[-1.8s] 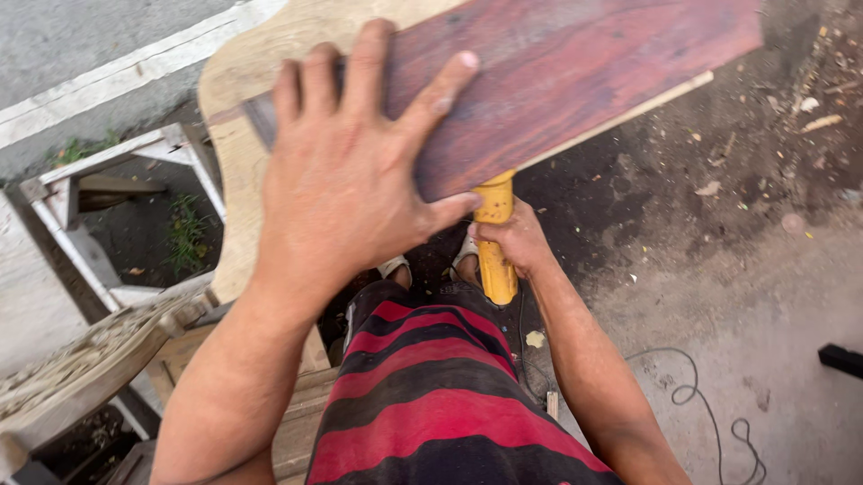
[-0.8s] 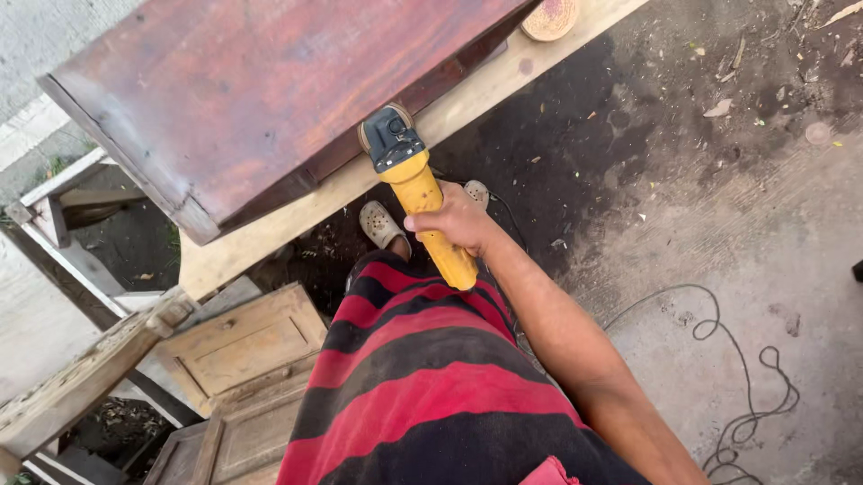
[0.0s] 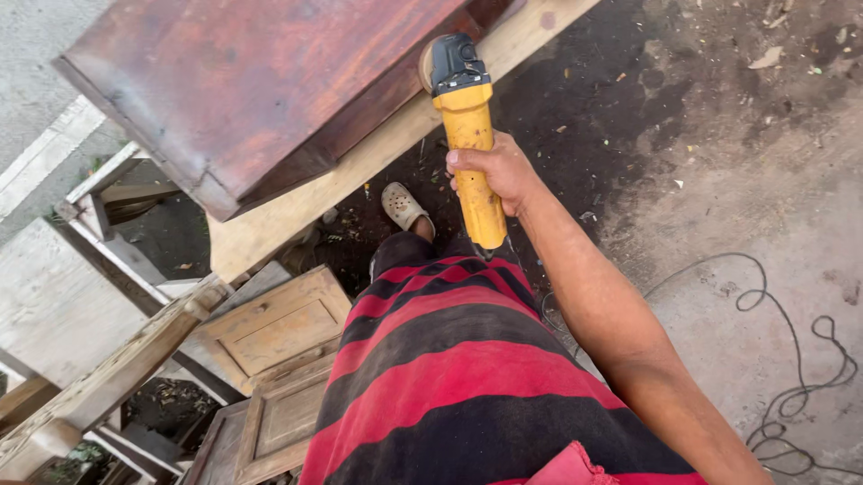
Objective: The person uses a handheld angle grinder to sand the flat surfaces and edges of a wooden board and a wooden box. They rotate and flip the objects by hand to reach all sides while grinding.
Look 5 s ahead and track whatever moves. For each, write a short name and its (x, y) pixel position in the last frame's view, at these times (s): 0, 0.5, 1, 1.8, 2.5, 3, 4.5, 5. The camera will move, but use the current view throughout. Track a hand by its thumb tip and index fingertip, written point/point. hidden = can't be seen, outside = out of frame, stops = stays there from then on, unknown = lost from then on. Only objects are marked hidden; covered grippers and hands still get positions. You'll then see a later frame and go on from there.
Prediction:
yellow angle grinder: (468, 139) (490, 141) (484, 170) (464, 207) (422, 248) (476, 202) (458, 224) (474, 200)
left hand: (382, 197)/(309, 16) (362, 197)/(280, 21) (373, 171)/(279, 15) (367, 182)/(252, 14) (351, 188)/(214, 23) (350, 187)/(215, 29) (351, 187)/(215, 26) (357, 178)/(224, 23)
right hand: (453, 163)/(455, 151) (465, 165)/(466, 153) (473, 162)/(472, 163) (436, 210)/(442, 203) (387, 245)/(392, 217) (447, 185)/(453, 175) (427, 217)/(432, 207) (452, 193)/(459, 180)

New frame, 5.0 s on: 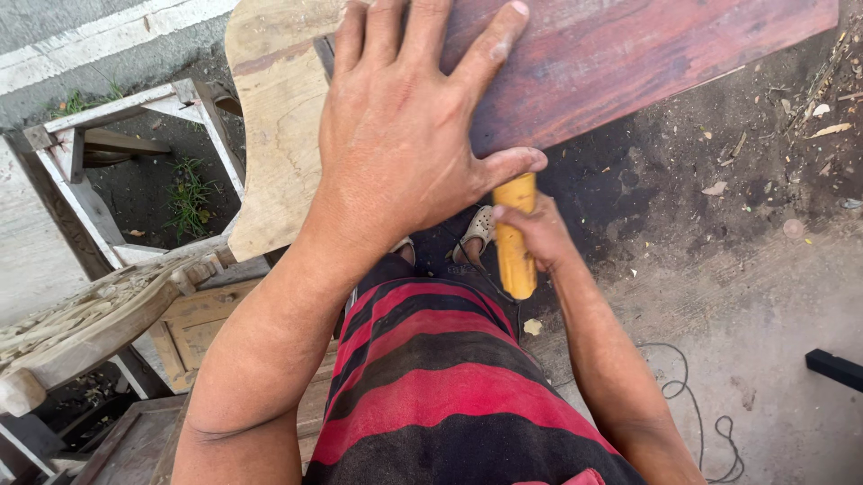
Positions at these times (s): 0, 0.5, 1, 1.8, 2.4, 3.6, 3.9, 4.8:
yellow angle grinder: (514, 218) (489, 225) (486, 238) (529, 215) (512, 224) (511, 242) (534, 219) (524, 203)
left hand: (532, 164)/(515, 4) (538, 165)/(522, 8) (526, 168)/(498, 12) (528, 167)/(500, 15) (534, 174)/(510, 16) (523, 178)/(489, 13) (528, 174)/(490, 15) (527, 165)/(515, 13)
right hand: (498, 207)/(502, 197) (463, 226)/(471, 209) (468, 237)/(469, 224) (511, 197)/(510, 189) (491, 209)/(493, 198) (487, 215)/(489, 188) (513, 194)/(514, 186) (504, 191)/(508, 185)

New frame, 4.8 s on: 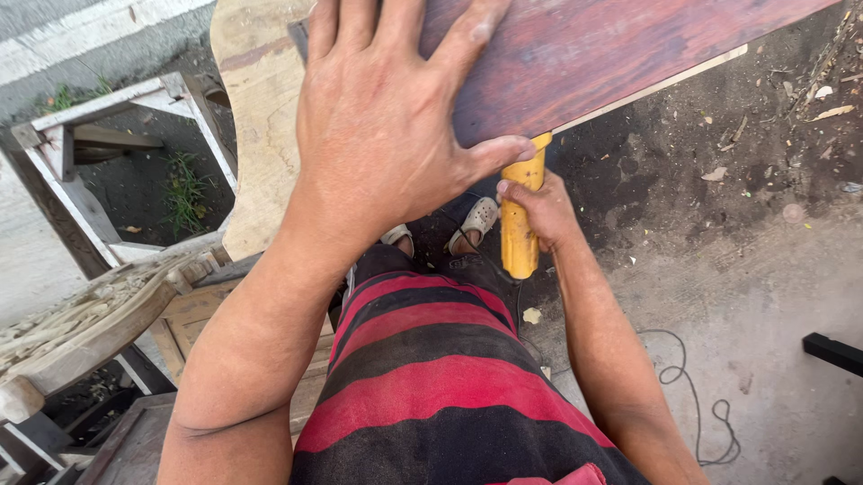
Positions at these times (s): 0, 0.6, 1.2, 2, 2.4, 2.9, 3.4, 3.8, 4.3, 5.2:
yellow angle grinder: (522, 195) (491, 174) (508, 182) (500, 201) (475, 223) (460, 225) (461, 222) (468, 216) (495, 217) (487, 236)
left hand: (516, 151)/outside (492, 149)/outside (480, 165)/outside (487, 164)/outside (520, 163)/outside (516, 155)/outside (518, 153)/outside (519, 157)/outside (521, 176)/outside (543, 194)/(519, 27)
right hand: (502, 184)/(506, 177) (487, 174)/(478, 175) (496, 186)/(489, 183) (491, 210)/(488, 205) (458, 233)/(456, 211) (440, 231)/(440, 213) (439, 227)/(442, 211) (442, 212)/(445, 190) (475, 213)/(475, 202) (469, 212)/(465, 207)

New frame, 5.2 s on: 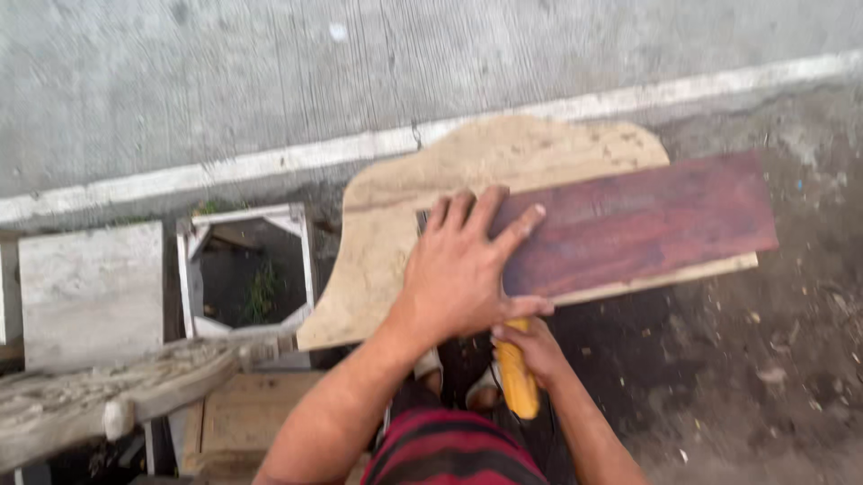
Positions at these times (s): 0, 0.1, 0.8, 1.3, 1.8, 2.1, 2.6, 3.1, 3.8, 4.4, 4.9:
yellow angle grinder: (511, 353) (497, 360) (521, 346) (529, 331) (491, 346) (517, 325) (515, 311) (530, 306) (531, 303) (558, 313) (544, 337)
left hand: (548, 314)/(536, 207) (548, 316)/(541, 208) (541, 298)/(535, 195) (541, 308)/(530, 202) (534, 307)/(524, 209) (538, 307)/(528, 207) (551, 300)/(539, 195) (552, 304)/(543, 195) (551, 298)/(543, 193) (538, 293)/(531, 192) (545, 269)/(523, 194)
right hand: (497, 329)/(495, 324) (477, 331)/(479, 326) (504, 324)/(504, 323) (511, 310)/(513, 300) (476, 334)/(475, 330) (510, 300)/(503, 301) (506, 284)/(502, 287) (525, 277)/(520, 275) (526, 277)/(521, 276) (548, 303)/(543, 303) (526, 336)/(525, 319)

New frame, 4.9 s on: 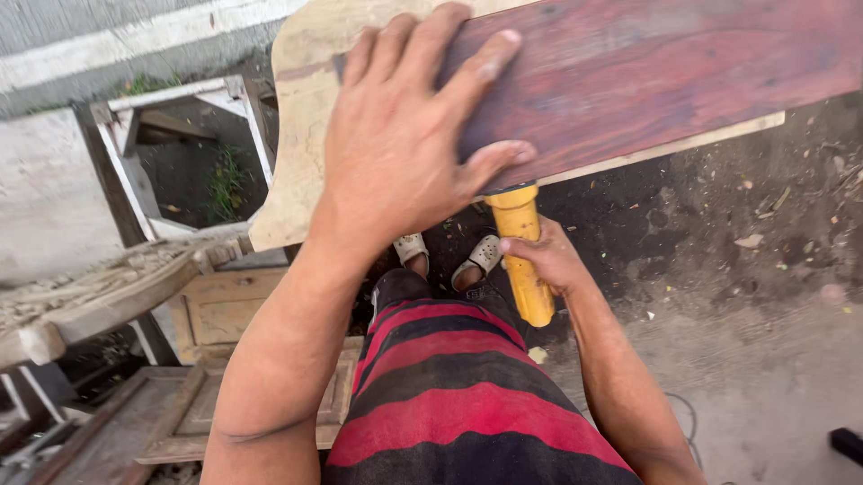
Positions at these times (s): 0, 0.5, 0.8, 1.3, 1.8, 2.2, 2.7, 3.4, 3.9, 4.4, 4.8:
yellow angle grinder: (520, 242) (504, 261) (553, 236) (497, 268) (553, 242) (511, 263) (511, 261) (545, 241) (522, 246) (506, 255) (515, 247)
left hand: (523, 154)/(495, 40) (513, 164)/(484, 49) (510, 165)/(480, 55) (512, 156)/(479, 50) (505, 164)/(468, 57) (508, 154)/(474, 49) (507, 150)/(464, 43) (498, 145)/(461, 42) (501, 151)/(466, 61) stops
right hand: (500, 242)/(500, 224) (476, 252)/(481, 231) (533, 217)/(536, 210) (472, 263)/(474, 241) (528, 227)/(536, 217) (486, 262)/(489, 238) (484, 252)/(489, 233) (523, 237)/(528, 225) (497, 245)/(503, 228) (483, 256)/(486, 237) (489, 240)/(497, 222)

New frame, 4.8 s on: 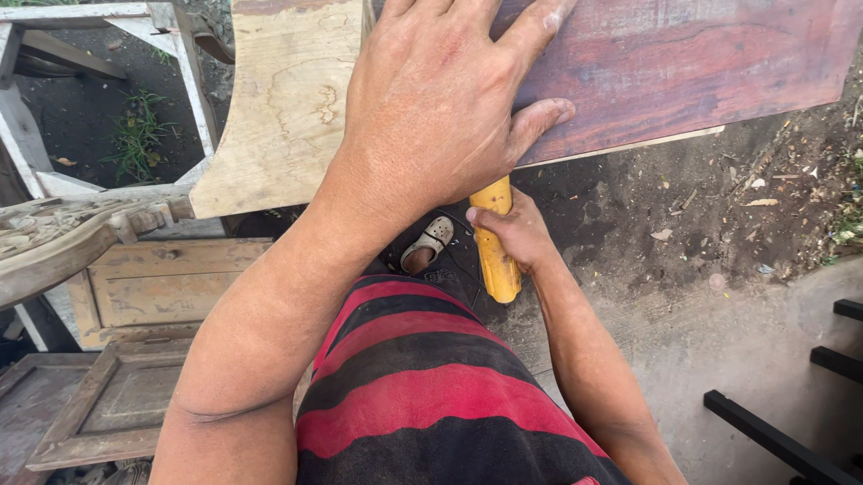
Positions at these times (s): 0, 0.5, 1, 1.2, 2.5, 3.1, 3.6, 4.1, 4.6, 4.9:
yellow angle grinder: (494, 225) (500, 221) (493, 221) (514, 211) (480, 232) (464, 237) (512, 212) (474, 223) (501, 213) (469, 204)
right hand: (470, 215)/(476, 197) (478, 211)/(481, 195) (468, 205)/(475, 192) (492, 187)/(499, 177) (462, 233)/(461, 214) (443, 224)/(445, 208) (494, 204)/(497, 196) (458, 229)/(459, 214) (486, 211)/(485, 204) (457, 213)/(452, 205)

